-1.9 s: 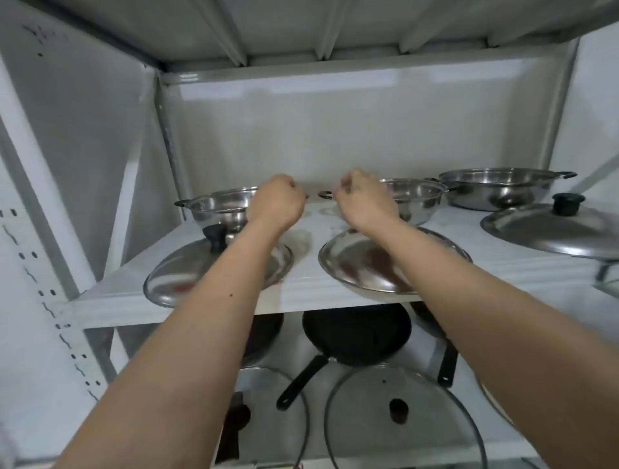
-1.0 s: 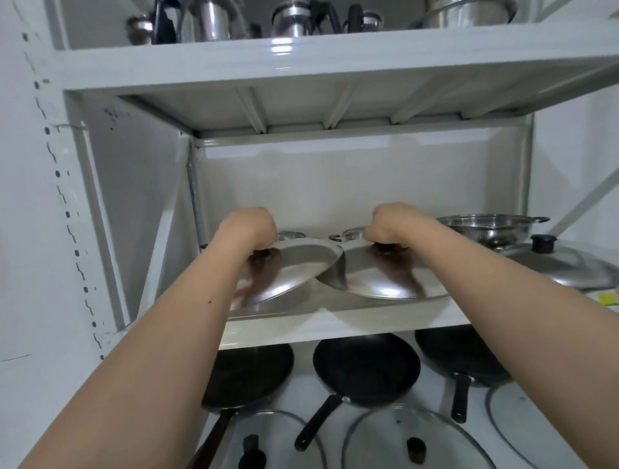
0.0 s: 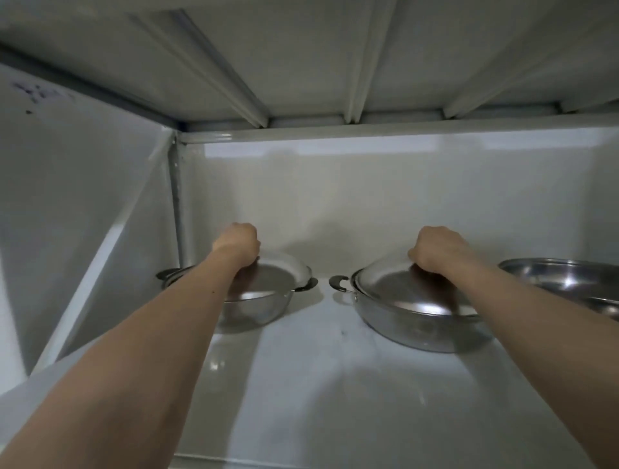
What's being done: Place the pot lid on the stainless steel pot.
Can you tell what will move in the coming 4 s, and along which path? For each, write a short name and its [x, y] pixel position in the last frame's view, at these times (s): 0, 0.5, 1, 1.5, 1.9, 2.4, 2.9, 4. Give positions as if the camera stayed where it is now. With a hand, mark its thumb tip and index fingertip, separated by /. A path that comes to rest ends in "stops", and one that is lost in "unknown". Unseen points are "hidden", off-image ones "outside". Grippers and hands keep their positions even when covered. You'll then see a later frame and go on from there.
stainless steel lid with black knob: [242, 276] [233, 276] [235, 275] [372, 275] stops
stainless steel lid with black knob: outside outside outside outside outside outside outside [608, 284]
left hand: [253, 242]/[248, 240] [238, 243]/[234, 242] [240, 247]/[239, 244] [452, 219]/[436, 222] [617, 302]/[590, 294] outside/[592, 300] [565, 288]/[559, 299] [545, 234]/[530, 242]
right hand: [419, 249]/[426, 246] [420, 252]/[422, 248] [421, 253]/[423, 250] [509, 244]/[512, 234] outside outside outside [584, 206]/[562, 215]

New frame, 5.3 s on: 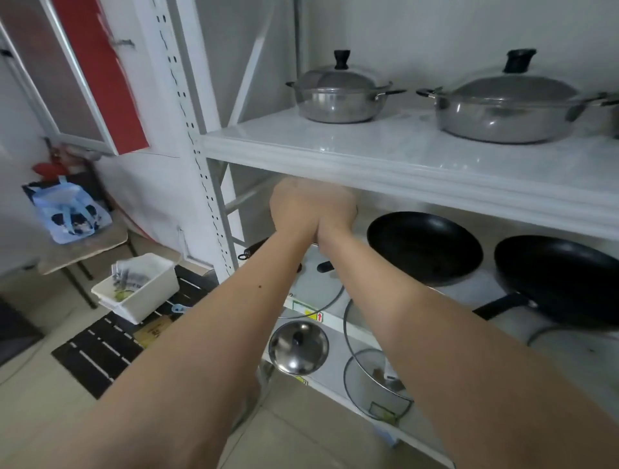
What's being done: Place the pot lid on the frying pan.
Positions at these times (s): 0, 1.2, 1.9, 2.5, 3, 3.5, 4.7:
glass lid with long black handle: [311, 285] [301, 277] [291, 302] [277, 243] [293, 226] [305, 213] [310, 216]
glass lid with brown knob: [585, 372] [585, 372] [585, 372] [585, 372] hidden hidden [403, 314]
left hand: [298, 188]/[308, 197] [265, 248]/[267, 240] [264, 243]/[264, 251] [271, 251]/[265, 250] [276, 253]/[273, 248] [280, 245]/[277, 242] [359, 266]/[357, 261]
right hand: [318, 195]/[307, 199] [282, 259]/[297, 260] [298, 288]/[300, 284] [285, 232]/[290, 232] unknown

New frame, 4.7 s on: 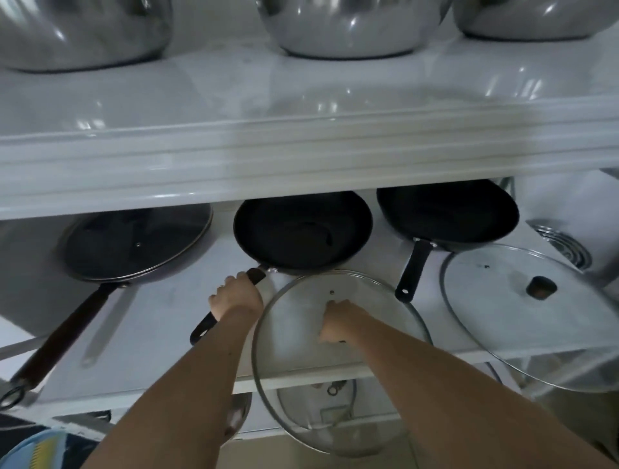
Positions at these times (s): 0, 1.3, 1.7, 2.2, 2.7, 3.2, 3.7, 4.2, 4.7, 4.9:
glass lid with brown knob: [340, 360] [282, 324] [312, 266] [308, 251] [305, 239] [305, 228] stops
glass lid with brown knob: [537, 311] [537, 311] [537, 311] [537, 311] [537, 311] [537, 311] [537, 311] outside outside [597, 252]
left hand: [245, 292]/[241, 283] [247, 293]/[245, 303] [262, 289]/[251, 291] [263, 291]/[257, 288] [263, 283]/[256, 282] [390, 249]/[370, 222] [438, 276]/[425, 248] [437, 282]/[429, 248] [435, 276]/[425, 249] [432, 265]/[421, 245]
right hand: [329, 329]/[336, 318] [268, 264]/[279, 262] [303, 237]/[306, 241] unknown

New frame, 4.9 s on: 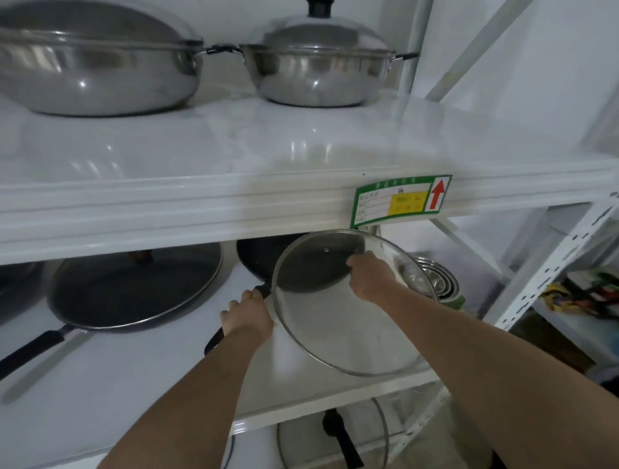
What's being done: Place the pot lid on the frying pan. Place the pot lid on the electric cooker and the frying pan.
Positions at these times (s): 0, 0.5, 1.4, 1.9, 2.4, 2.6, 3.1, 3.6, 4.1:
glass lid with brown knob: [355, 302] [317, 268] [305, 259] [302, 247] [302, 247] [302, 247] [302, 247] hidden hidden
left hand: [257, 313]/[256, 291] [252, 306]/[252, 299] [251, 308]/[252, 297] [229, 288]/[215, 269] outside outside outside [29, 464]/outside [65, 456]/[60, 445]
right hand: [354, 271]/[350, 259] [316, 240]/[315, 232] [284, 245]/[290, 251] [241, 264]/[256, 241] outside/[8, 346] outside outside [61, 464]/outside [122, 436]/[130, 425]

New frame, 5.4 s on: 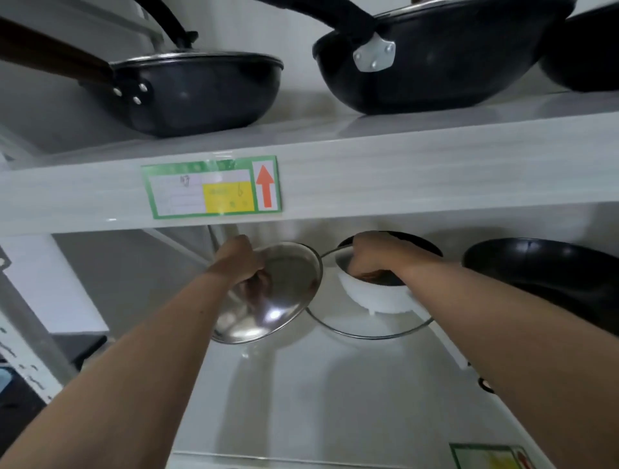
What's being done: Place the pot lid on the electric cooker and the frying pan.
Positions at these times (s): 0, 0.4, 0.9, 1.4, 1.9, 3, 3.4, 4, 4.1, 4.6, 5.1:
small stainless steel lid: [263, 292] [252, 292] [254, 284] [254, 283] [310, 279] stops
glass lid with gold crown knob: [372, 290] [387, 269] [387, 259] [391, 265] [387, 263] [386, 256] stops
glass lid with long black handle: hidden hidden hidden hidden hidden outside outside outside outside [573, 293] [555, 289]
left hand: [259, 263]/[250, 263] [247, 265]/[231, 249] [247, 264]/[243, 260] [248, 266]/[245, 261] [330, 248]/[314, 242] [565, 352]/[545, 329] [555, 357]/[539, 337] [533, 344]/[523, 332] [534, 343]/[521, 333] [525, 340]/[514, 338] [530, 340]/[514, 336]
right hand: [353, 267]/[356, 264] [377, 243]/[379, 240] [385, 236]/[388, 241] [391, 240]/[391, 243] [404, 242]/[405, 240] outside outside outside outside [609, 256]/[608, 260] [589, 257]/[586, 251]

